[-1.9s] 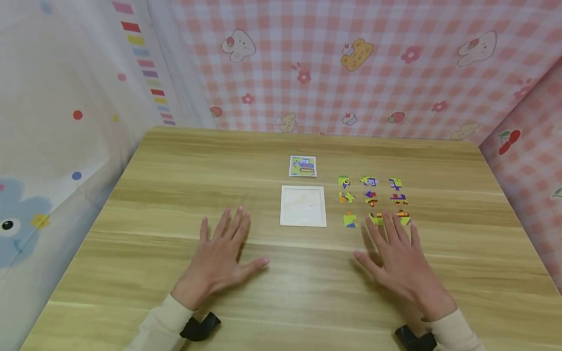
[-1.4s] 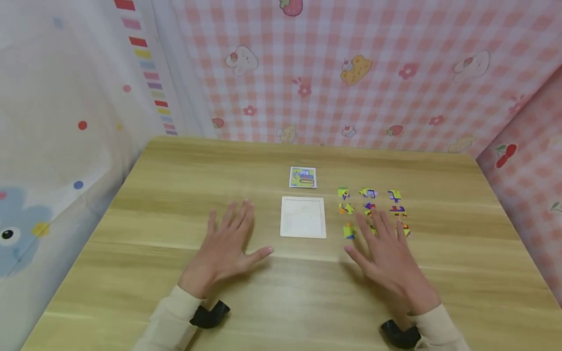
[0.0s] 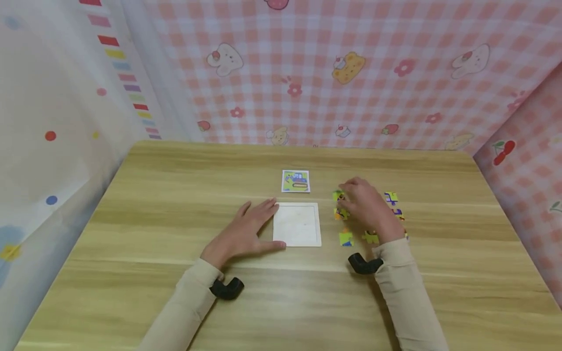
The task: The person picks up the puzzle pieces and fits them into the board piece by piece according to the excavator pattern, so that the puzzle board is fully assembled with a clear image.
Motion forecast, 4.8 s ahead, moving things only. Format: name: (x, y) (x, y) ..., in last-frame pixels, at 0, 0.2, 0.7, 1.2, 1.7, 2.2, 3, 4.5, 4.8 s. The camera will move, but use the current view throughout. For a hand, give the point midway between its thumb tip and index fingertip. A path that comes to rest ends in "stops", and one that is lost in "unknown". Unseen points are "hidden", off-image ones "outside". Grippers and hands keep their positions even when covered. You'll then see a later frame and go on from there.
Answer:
green puzzle piece with excavator arm joint: (338, 196) (338, 196) (338, 196) (338, 196) (340, 196) (338, 196) (294, 212) (286, 212) (285, 212)
right hand: (335, 193) (334, 194) (331, 194) (332, 194) (333, 194) (331, 194) (294, 207) (284, 213) (282, 213)

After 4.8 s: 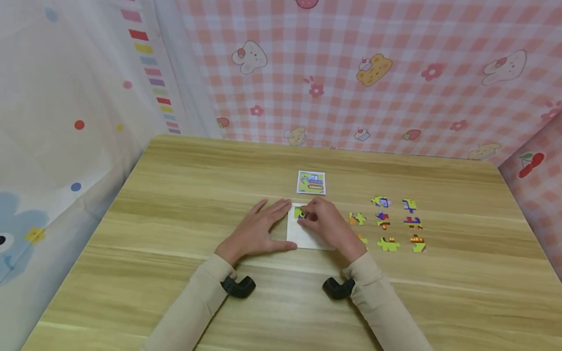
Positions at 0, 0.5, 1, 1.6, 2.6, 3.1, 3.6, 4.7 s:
green puzzle piece with blue cab window: (381, 202) (381, 202) (381, 202) (381, 202) (381, 202) (380, 201) (380, 201) (317, 211)
right hand: (297, 214) (294, 213) (294, 214) (297, 210) (380, 200) (376, 201) (376, 201) (318, 205)

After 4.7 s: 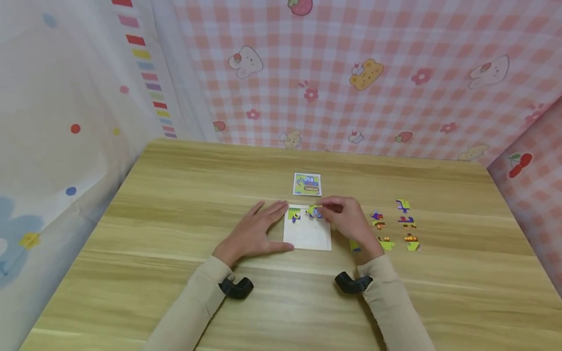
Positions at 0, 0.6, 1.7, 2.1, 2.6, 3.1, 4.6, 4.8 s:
right hand: (314, 206) (307, 207) (300, 214) (300, 214) (300, 213) (300, 210) (394, 201) (395, 202)

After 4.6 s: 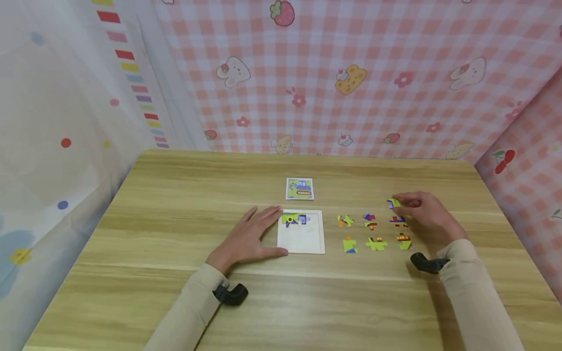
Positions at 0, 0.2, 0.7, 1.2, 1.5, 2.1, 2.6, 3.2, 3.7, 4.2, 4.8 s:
green corner puzzle piece with cab rear: (394, 203) (394, 204) (397, 203) (372, 199) (334, 210) (315, 217) (313, 217) stops
right hand: (385, 201) (386, 203) (389, 201) (370, 195) (334, 205) (314, 211) (312, 213) (310, 214) (307, 218) stops

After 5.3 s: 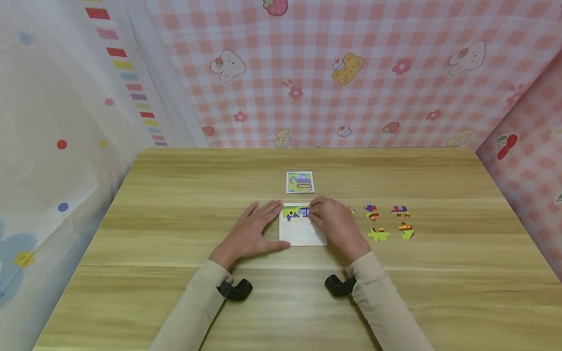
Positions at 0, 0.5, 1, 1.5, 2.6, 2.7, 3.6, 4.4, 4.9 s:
green and orange puzzle piece with bucket: (346, 214) (346, 214) (346, 214) (346, 211) (347, 209) (346, 205) (289, 222) stops
right hand: (306, 213) (329, 196) (349, 209) (344, 211) (344, 211) (343, 208) (291, 216) (287, 217) (286, 218)

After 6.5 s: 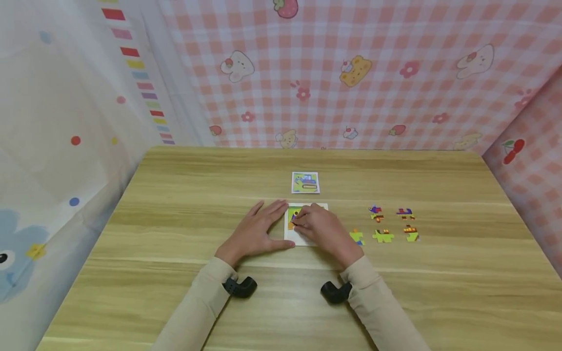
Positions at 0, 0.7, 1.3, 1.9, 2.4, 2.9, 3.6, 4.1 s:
right hand: (291, 224) (293, 226) (295, 225) (295, 223) (294, 220) (353, 207) (368, 210) (369, 210)

